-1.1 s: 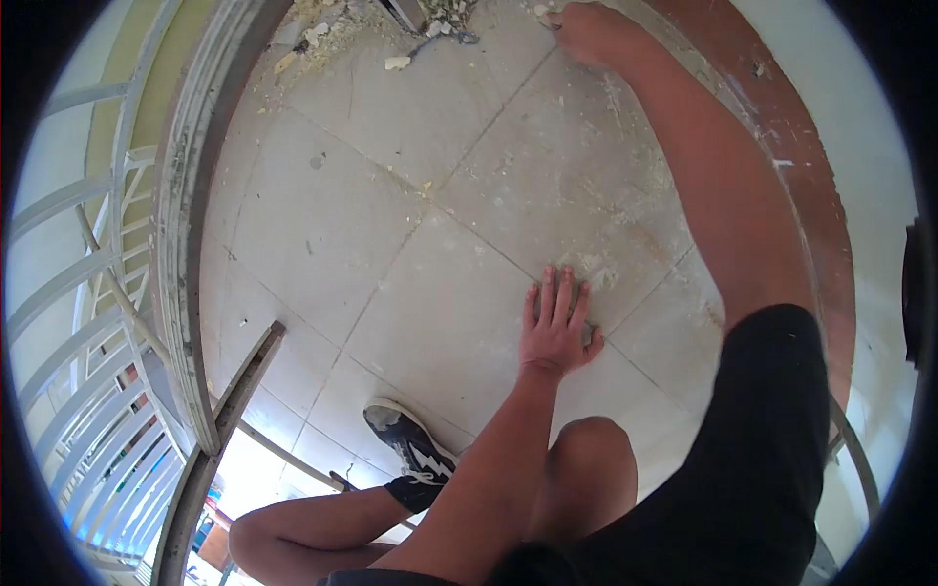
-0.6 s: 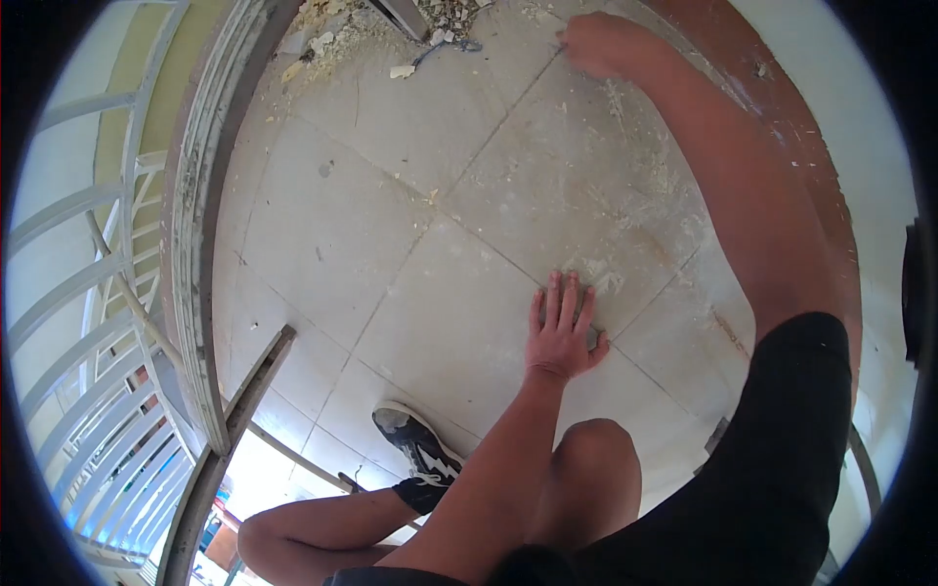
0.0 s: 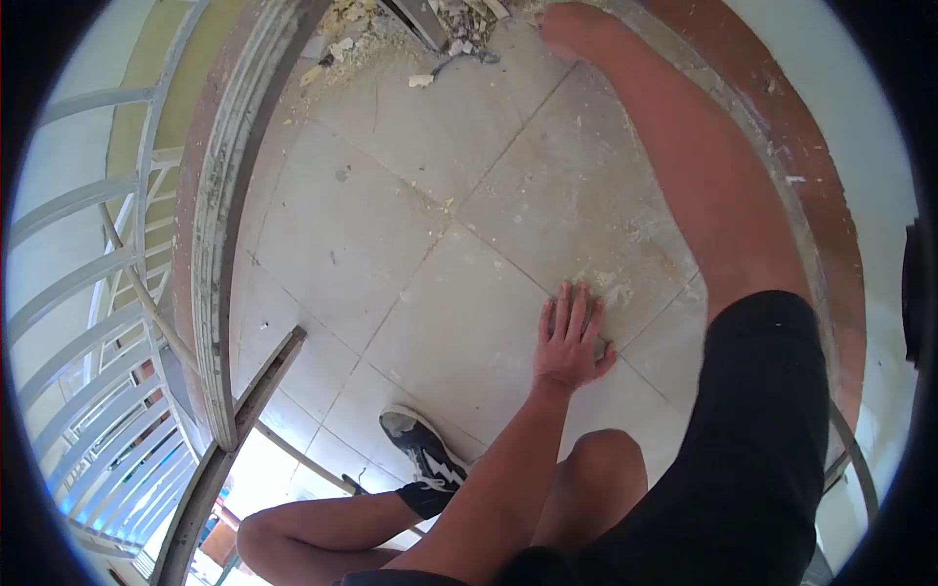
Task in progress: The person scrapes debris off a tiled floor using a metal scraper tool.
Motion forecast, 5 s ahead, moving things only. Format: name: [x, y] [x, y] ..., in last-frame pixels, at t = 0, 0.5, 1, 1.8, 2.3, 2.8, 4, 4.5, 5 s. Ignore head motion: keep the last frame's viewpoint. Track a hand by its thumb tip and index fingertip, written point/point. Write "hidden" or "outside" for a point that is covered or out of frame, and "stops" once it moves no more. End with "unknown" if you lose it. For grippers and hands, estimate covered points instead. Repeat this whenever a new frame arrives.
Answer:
small metal scraper: [536, 18] [571, 36] [511, 102] [643, 239] [605, 269] [621, 300] [674, 208] [673, 220] hidden
left hand: [608, 343]/[597, 299] [607, 344]/[598, 299] [608, 344]/[599, 299] [607, 346]/[596, 297] [595, 344]/[587, 309] [552, 355]/[548, 329] [512, 355]/[488, 325] stops
right hand: [561, 39]/[554, 37] [592, 53]/[599, 56] [530, 102]/[515, 95] [645, 251]/[639, 220] [610, 281]/[605, 247] [633, 315]/[626, 285] [670, 226]/[666, 208] [678, 229]/[676, 210] [669, 194]/[667, 177]

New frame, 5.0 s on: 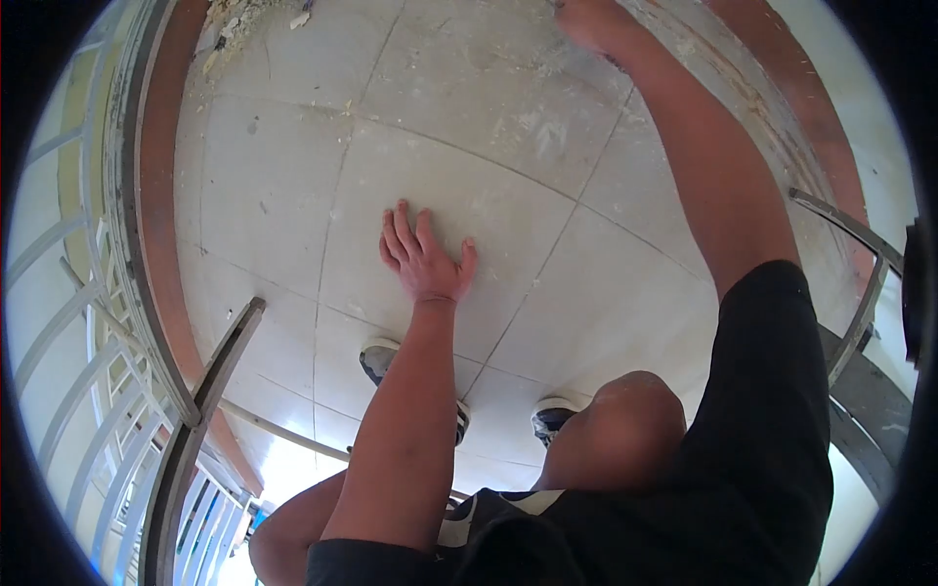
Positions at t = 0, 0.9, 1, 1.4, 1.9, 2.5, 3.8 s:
small metal scraper: hidden hidden hidden [680, 91] [645, 94] [627, 31] [714, 213]
right hand: [563, 23]/[560, 16] outside outside [678, 118]/[673, 95] [647, 101]/[642, 80] [634, 43]/[627, 27] [713, 229]/[709, 208]

